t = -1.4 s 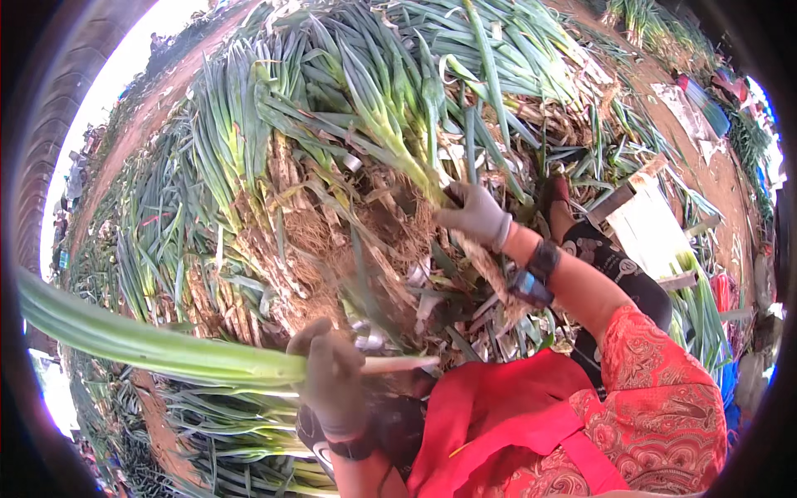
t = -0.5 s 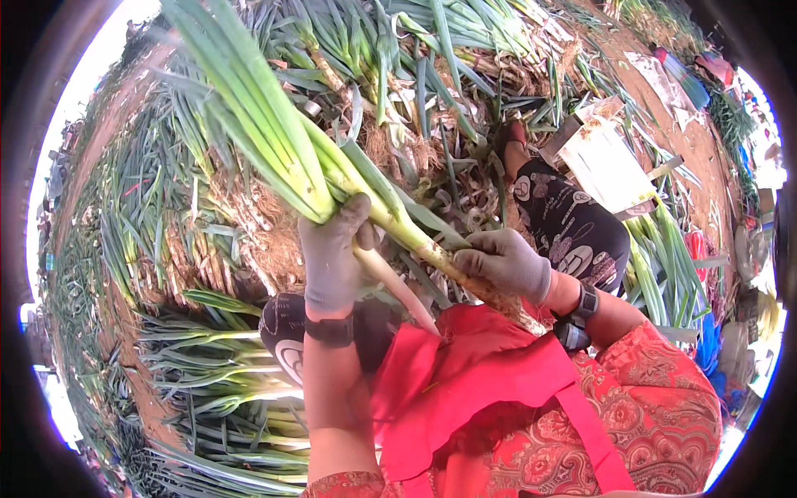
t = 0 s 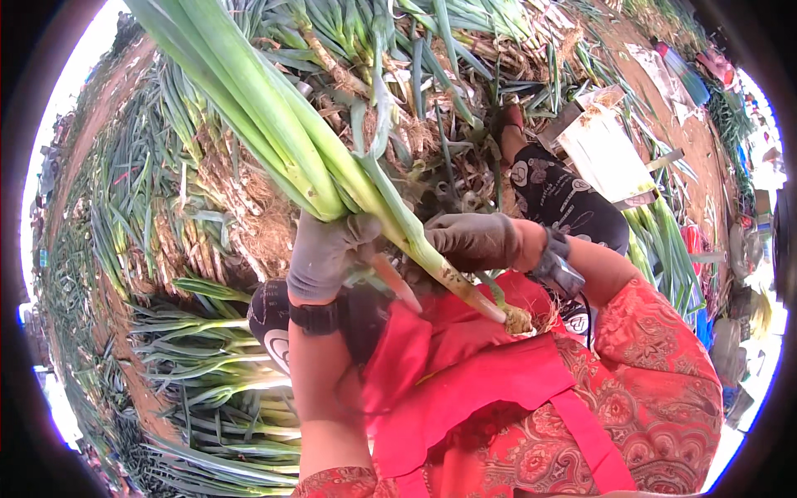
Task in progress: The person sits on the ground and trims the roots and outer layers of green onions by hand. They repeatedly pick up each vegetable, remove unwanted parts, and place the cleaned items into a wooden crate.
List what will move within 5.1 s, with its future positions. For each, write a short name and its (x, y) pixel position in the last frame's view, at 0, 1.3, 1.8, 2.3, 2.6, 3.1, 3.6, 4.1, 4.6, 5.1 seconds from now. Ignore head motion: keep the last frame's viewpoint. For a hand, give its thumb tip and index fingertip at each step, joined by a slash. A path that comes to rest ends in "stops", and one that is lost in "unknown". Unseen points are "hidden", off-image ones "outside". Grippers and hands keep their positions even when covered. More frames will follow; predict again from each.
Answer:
peeled green onion with a slender white stalk: (320, 202) (347, 176) (345, 195) (343, 197) (319, 216) (346, 189) (351, 186) (359, 183) (348, 194) (348, 202)
long green onion with a rooted stalk: (377, 205) (395, 192) (391, 195) (390, 203) (367, 217) (401, 195) (400, 195) (411, 195) (399, 200) (392, 203)
left hand: (371, 224)/(375, 193) (393, 184)/(388, 179) (392, 201)/(391, 190) (390, 215)/(399, 197) (401, 251)/(400, 222) (397, 191)/(383, 177) (395, 185)/(390, 182) (404, 184)/(398, 183) (398, 195)/(386, 187) (401, 218)/(395, 185)
right hand: (414, 233)/(414, 274) (410, 195)/(407, 189) (475, 241)/(475, 244) (427, 219)/(420, 220) (438, 287)/(427, 285) (440, 230)/(433, 186) (457, 249)/(462, 242) (502, 267)/(504, 250) (514, 267)/(522, 265) (463, 256)/(446, 237)

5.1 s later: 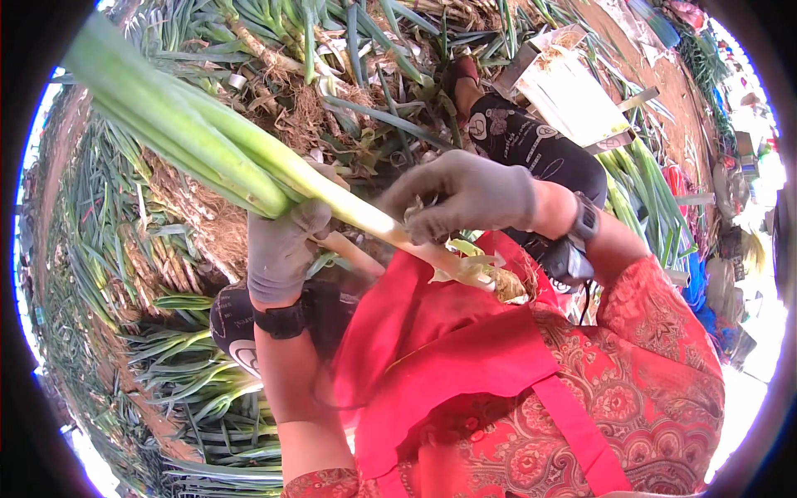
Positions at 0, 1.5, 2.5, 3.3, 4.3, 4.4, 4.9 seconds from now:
peeled green onion with a slender white stalk: (268, 199) (95, 283) (138, 254) (126, 273) (600, 2) hidden hidden
long green onion with a rooted stalk: (318, 189) (134, 274) (149, 226) (146, 246) outside hidden hidden
left hand: (323, 206)/(320, 167) (112, 239)/(119, 225) (169, 213)/(167, 202) (139, 238)/(145, 228) (392, 91)/(412, 76) (504, 139)/(500, 129) (409, 79)/(420, 81)
right hand: (408, 233)/(389, 214) (535, 327)/(529, 307) (299, 250)/(314, 226) (479, 205)/(477, 187) outside unknown

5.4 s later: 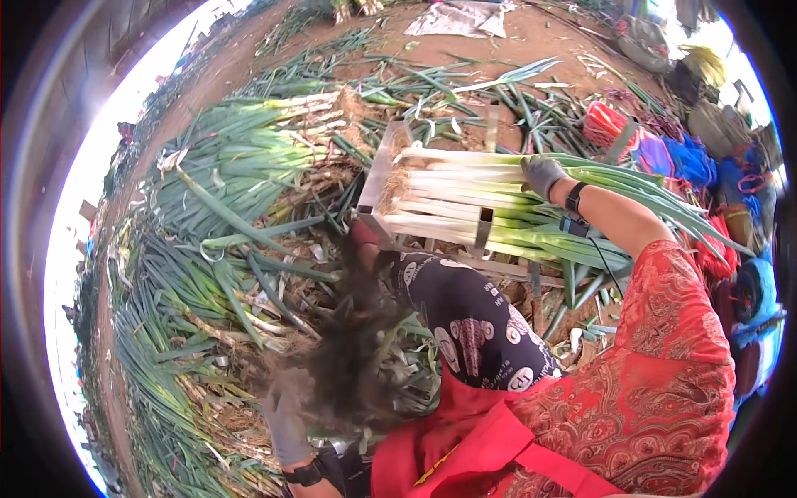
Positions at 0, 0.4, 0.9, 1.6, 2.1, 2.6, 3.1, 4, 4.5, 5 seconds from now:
peeled green onion with a slender white stalk: (513, 168) (491, 169) hidden hidden hidden hidden hidden hidden hidden hidden
long green onion with a rooted stalk: (513, 159) (491, 160) hidden hidden hidden hidden hidden hidden hidden hidden
green onion with a dirt-stained stalk: (193, 325) (193, 325) (193, 325) (206, 348) (263, 399) (265, 369) (274, 393) (231, 411) (231, 429) (248, 458)
left hand: (290, 383)/(296, 372) (292, 389)/(299, 377) (274, 415)/(283, 403) (274, 427)/(279, 417) (269, 396)/(285, 384) (360, 411)/(371, 408) (279, 391)/(278, 384) (242, 417)/(253, 402) (240, 437)/(245, 424) (327, 430)/(329, 430)
right hand: (522, 187)/(527, 163) (491, 184)/(501, 160) (292, 317)/(296, 301) (259, 361)/(269, 360) (358, 426)/(356, 428) (366, 401)/(375, 389) (371, 395)/(372, 386) (368, 437)/(360, 439) (366, 452)/(364, 451) (387, 462)/(389, 460)

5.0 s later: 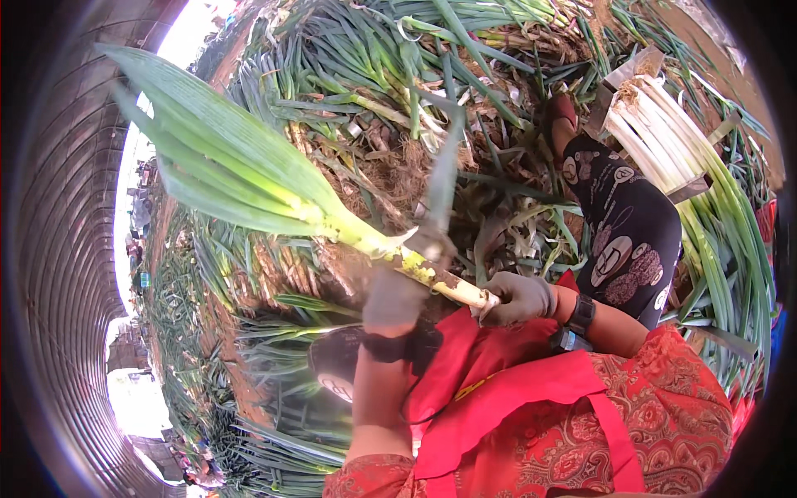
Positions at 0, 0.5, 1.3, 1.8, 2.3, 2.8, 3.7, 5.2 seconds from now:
green onion with a dirt-stained stalk: (346, 228) (347, 199) (331, 185) (274, 241) (268, 268) (254, 304) (254, 331) (277, 278)
left hand: (446, 250)/(445, 252) (369, 234)/(368, 229) (499, 331)/(502, 322) (242, 217)/(263, 203) (225, 256)/(238, 223) (225, 290)/(233, 273) (229, 353)/(257, 334) (265, 275)/(290, 252)
right hand: (482, 323)/(481, 322) (472, 309)/(467, 298) (473, 280)/(464, 251) (451, 288)/(439, 261) (361, 280)/(397, 331) (544, 370)/(563, 367) (365, 307)/(365, 298) (401, 122)/(409, 117)

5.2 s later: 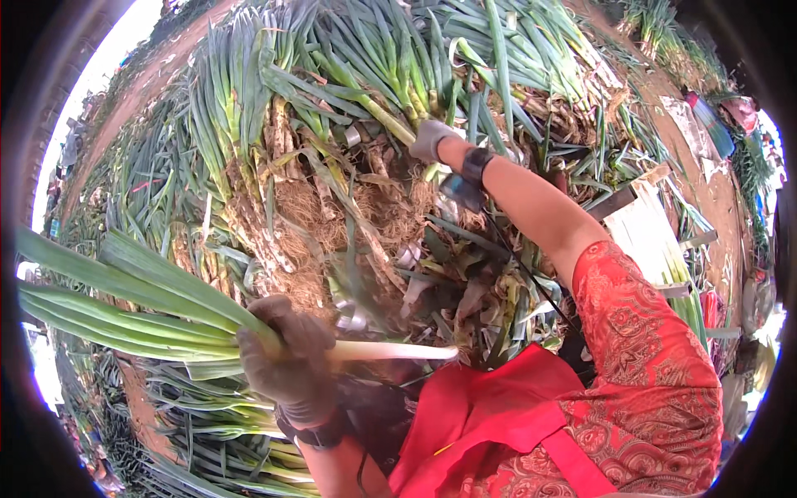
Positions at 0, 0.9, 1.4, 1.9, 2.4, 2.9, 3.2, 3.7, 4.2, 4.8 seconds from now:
green onion with a dirt-stained stalk: (255, 340) (300, 321) (381, 295) (378, 313) (370, 294) (373, 313) (373, 314) (365, 319) (381, 330) (371, 313)
thick green onion with bushy roots: (384, 117) (436, 205) (423, 288) (422, 305) (417, 301) (426, 309) (436, 324) (428, 317) (447, 329) (438, 309)
left hand: (233, 330)/(280, 299) (305, 294)/(321, 270) (433, 287)/(396, 246) (428, 302)/(408, 273) (413, 288)/(402, 265) (422, 305)/(403, 278) (424, 310)/(408, 284) (412, 316)/(422, 305) (439, 330)/(448, 297) (421, 312)/(424, 279)
right hand: (416, 146)/(423, 143) (479, 293)/(484, 278) (489, 350)/(484, 330) (504, 317)/(500, 300) (453, 330)/(459, 314) (543, 341)/(551, 325) (495, 392)/(497, 364) (514, 380)/(509, 360) (461, 352)/(454, 351) (508, 368)/(493, 365)

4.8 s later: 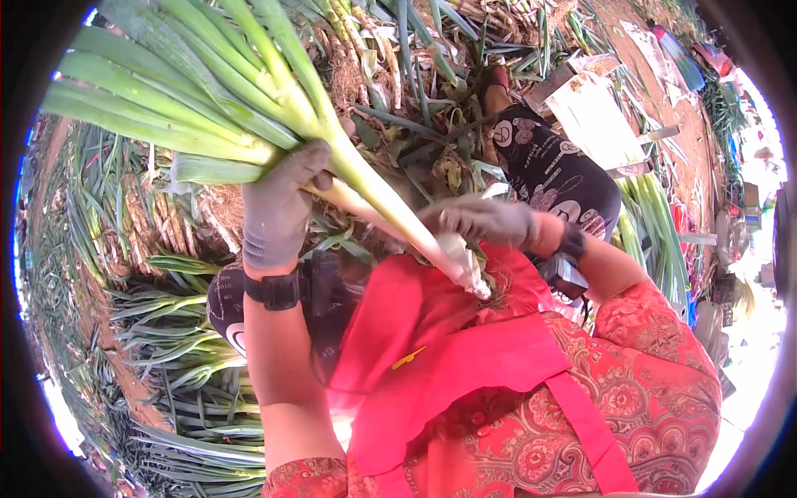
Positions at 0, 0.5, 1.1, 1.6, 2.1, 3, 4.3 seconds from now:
green onion with a dirt-stained stalk: (268, 157) (190, 137) (136, 283) (165, 163) outside (332, 8) (655, 202)
thick green onion with bushy roots: (336, 147) (230, 147) (148, 263) (176, 175) outside (410, 9) (657, 205)
left hand: (314, 147)/(318, 120) (225, 105)/(236, 97) (131, 250)/(143, 243) (149, 167)/(165, 139) (324, 83)/(333, 64) unknown
right hand: (437, 223)/(426, 230) (386, 283)/(394, 297) (566, 264)/(559, 265) (419, 244)/(403, 206) outside outside/(233, 35) (658, 235)/(652, 214)

